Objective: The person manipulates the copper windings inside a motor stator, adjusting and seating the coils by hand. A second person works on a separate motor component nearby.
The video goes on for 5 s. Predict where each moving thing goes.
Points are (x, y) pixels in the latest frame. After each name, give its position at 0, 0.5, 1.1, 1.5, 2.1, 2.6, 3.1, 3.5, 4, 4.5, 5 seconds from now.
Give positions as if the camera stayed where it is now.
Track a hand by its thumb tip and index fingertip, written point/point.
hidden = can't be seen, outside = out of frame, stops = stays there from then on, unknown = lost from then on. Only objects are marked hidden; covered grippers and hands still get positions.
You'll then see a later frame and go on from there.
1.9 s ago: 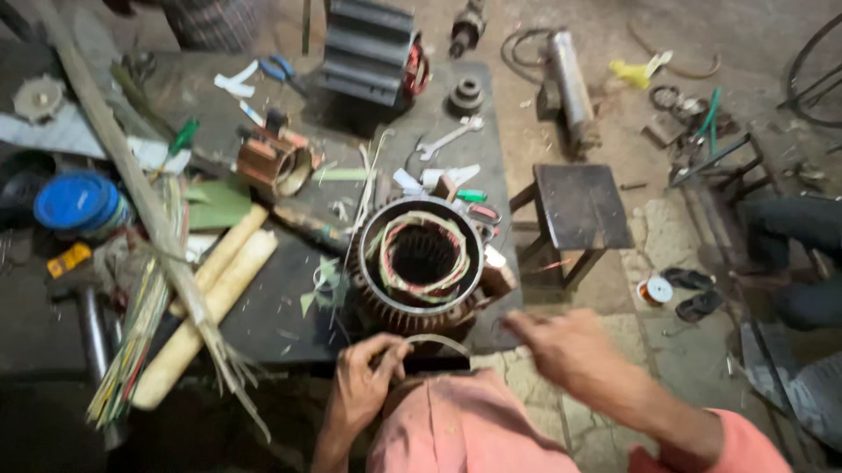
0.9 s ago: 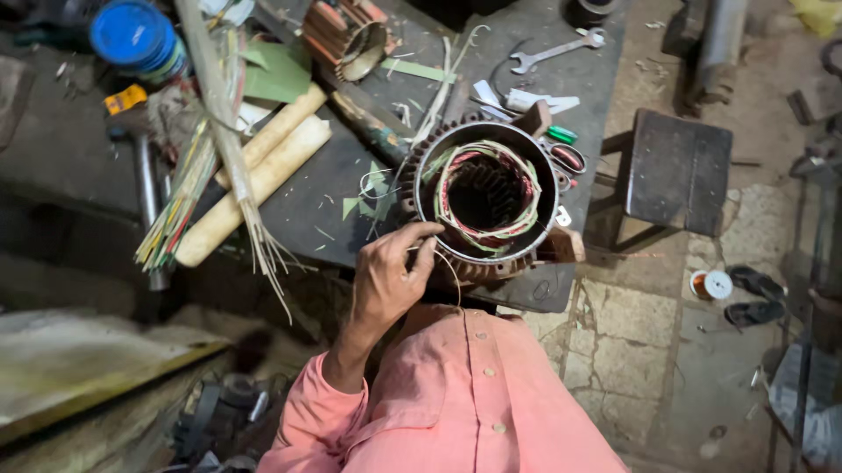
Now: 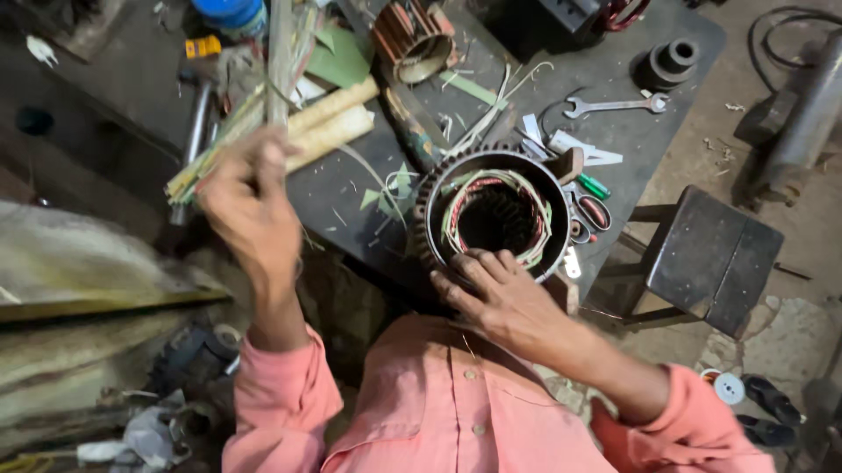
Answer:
thin copper wire: (467, 344) (461, 329) (465, 323) (462, 326) (452, 312) (391, 247) (334, 248) (449, 314) (555, 157) (539, 148) (561, 172)
short pale insulation sleeve: (371, 171) (337, 181) (299, 191) stops
left hand: (277, 151)/(285, 145) (425, 181)/(432, 162) (398, 182)/(388, 178) (355, 224)/(353, 209) (346, 271)/(339, 229) (353, 280)/(329, 232) (68, 363)/(70, 349) (300, 278)/(287, 264) (504, 191)/(501, 163) (515, 172)/(518, 150) (521, 171)/(521, 168)
right hand: (468, 312)/(435, 271) (454, 288)/(440, 255) (464, 279)/(443, 250) (462, 279)/(441, 252) (436, 219)/(435, 197) (437, 217)/(433, 205) (433, 216)/(429, 203) (427, 217)/(421, 198) (621, 155)/(619, 134) (562, 131)/(561, 123) (600, 176)/(630, 136)

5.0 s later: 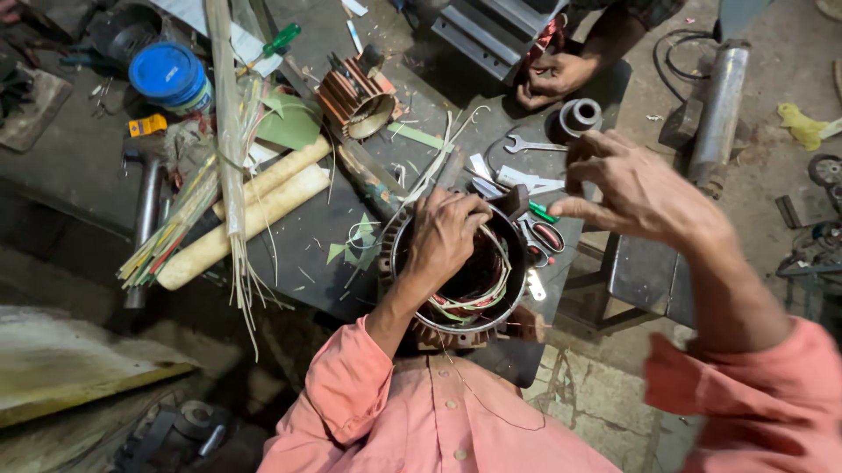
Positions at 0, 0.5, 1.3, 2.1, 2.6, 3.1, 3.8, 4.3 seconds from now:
thin copper wire: (520, 213) (549, 321) (508, 236) (561, 243) (573, 255) (537, 232) (544, 239) (565, 310)
left hand: (484, 215)/(483, 213) (482, 217)/(480, 214) (497, 246)/(503, 229) (530, 246)/(533, 239) (552, 265)/(557, 259) (536, 240)/(539, 232) (531, 244)/(535, 238) (526, 245)/(529, 239)
right hand: (554, 215)/(574, 177) (723, 278)/(750, 249) (529, 255)/(519, 238) (604, 262)/(595, 246) (619, 285)/(597, 250) (560, 253)/(557, 224) (575, 266)/(554, 233) (783, 373)/(741, 328)

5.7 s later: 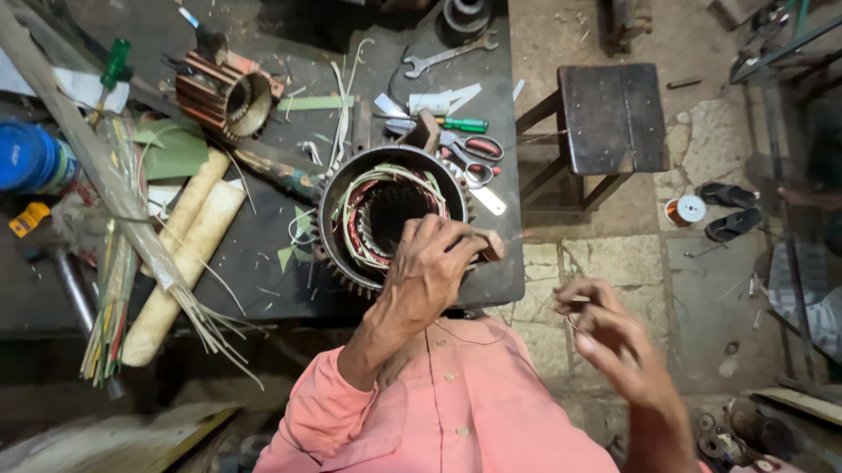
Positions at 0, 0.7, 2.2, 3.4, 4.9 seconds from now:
thin copper wire: (526, 300) (542, 311) (479, 242) (554, 273) (481, 176)
left hand: (468, 255)/(482, 240) (467, 258)/(475, 247) (465, 280)/(466, 250) (348, 326)/(339, 308) (346, 255)/(340, 241)
right hand: (577, 346)/(586, 345) (620, 439)/(632, 400) (504, 261)/(488, 236) (593, 331)/(597, 321) (429, 270)/(430, 259)

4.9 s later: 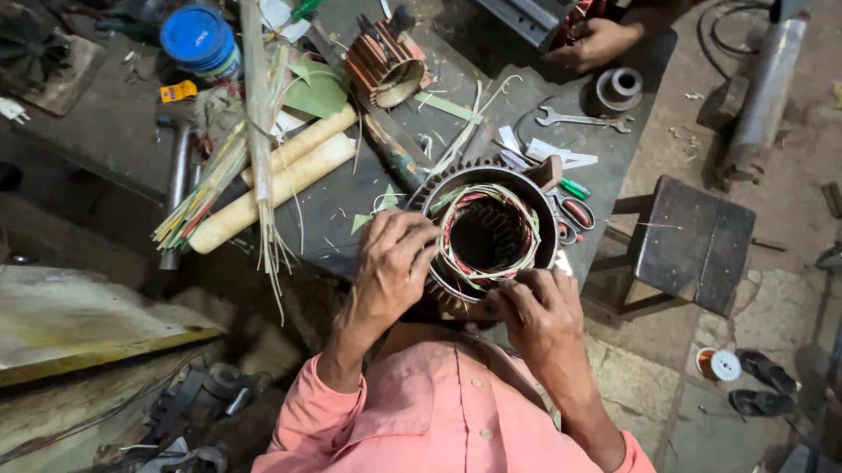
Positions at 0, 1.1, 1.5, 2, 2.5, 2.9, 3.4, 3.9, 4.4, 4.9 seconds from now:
thin copper wire: (579, 236) (619, 230) (619, 230) (619, 230) (619, 230) hidden hidden hidden hidden hidden
left hand: (436, 247)/(437, 233) (452, 255)/(460, 242) (444, 259)/(451, 240) (438, 253)/(439, 236) (440, 266)/(450, 246) (443, 273)/(454, 253) (484, 298)/(463, 311) (463, 283)/(455, 275) (463, 273)/(457, 270) (459, 270)/(454, 269)
right hand: (498, 295)/(506, 286) (506, 310)/(496, 276) (500, 307)/(498, 272) (493, 306)/(496, 270) (498, 311)/(497, 281) (506, 305)/(500, 286) (505, 301)/(504, 284) (510, 302)/(509, 285) (521, 305)/(511, 281) (520, 306)/(514, 281)

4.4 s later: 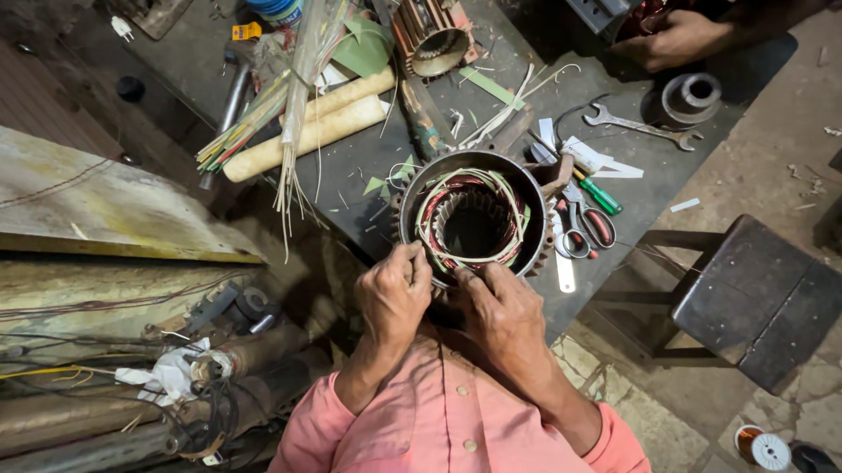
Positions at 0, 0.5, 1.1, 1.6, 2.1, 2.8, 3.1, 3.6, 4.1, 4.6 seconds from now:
left hand: (421, 251)/(417, 247) (420, 247)/(416, 245) (417, 250)/(412, 248) (416, 250)/(411, 248) (417, 251)/(411, 251) (414, 258)/(412, 251) (414, 262)/(411, 257) (371, 264)/(375, 250) (342, 278)/(339, 273) (332, 268)/(343, 257)
right hand: (470, 296)/(459, 268) (468, 297)/(461, 269) (461, 302)/(457, 272) (467, 298)/(451, 269) (462, 310)/(457, 281) (473, 313)/(469, 292) (470, 312)/(469, 294) (458, 307)/(461, 289) (439, 302)/(450, 276) (436, 294)/(448, 271)

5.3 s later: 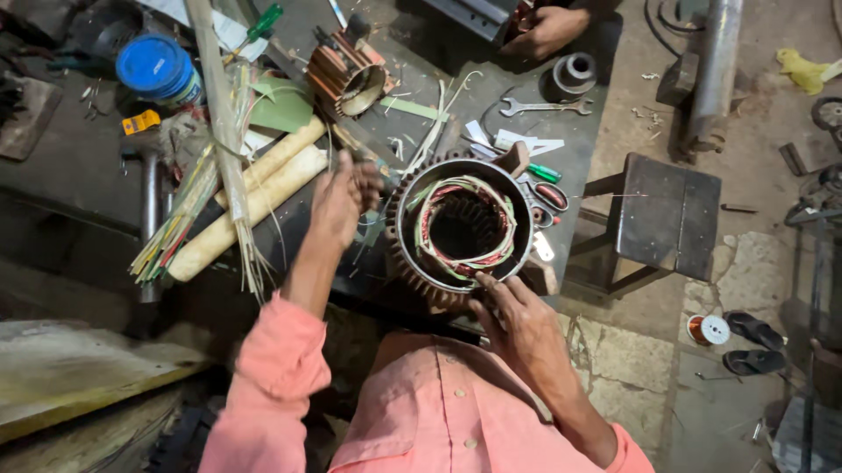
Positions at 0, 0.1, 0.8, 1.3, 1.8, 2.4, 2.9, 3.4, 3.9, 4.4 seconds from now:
left hand: (341, 152)/(373, 171) (335, 163)/(372, 186) (494, 284)/(483, 280) (488, 272)/(481, 268) (486, 272)/(479, 266) (486, 273)/(478, 269) (506, 287)/(494, 265) (522, 301)/(503, 252) (496, 294)/(491, 269) (477, 291)/(482, 274)
right hand: (477, 303)/(482, 274) (491, 301)/(498, 269) (474, 140)/(482, 130) (526, 204)/(531, 194) (546, 181)/(557, 163) (523, 276)/(527, 263) (539, 246)/(543, 237) (528, 267)/(520, 244) (507, 291)/(508, 272) (494, 302)/(492, 285)

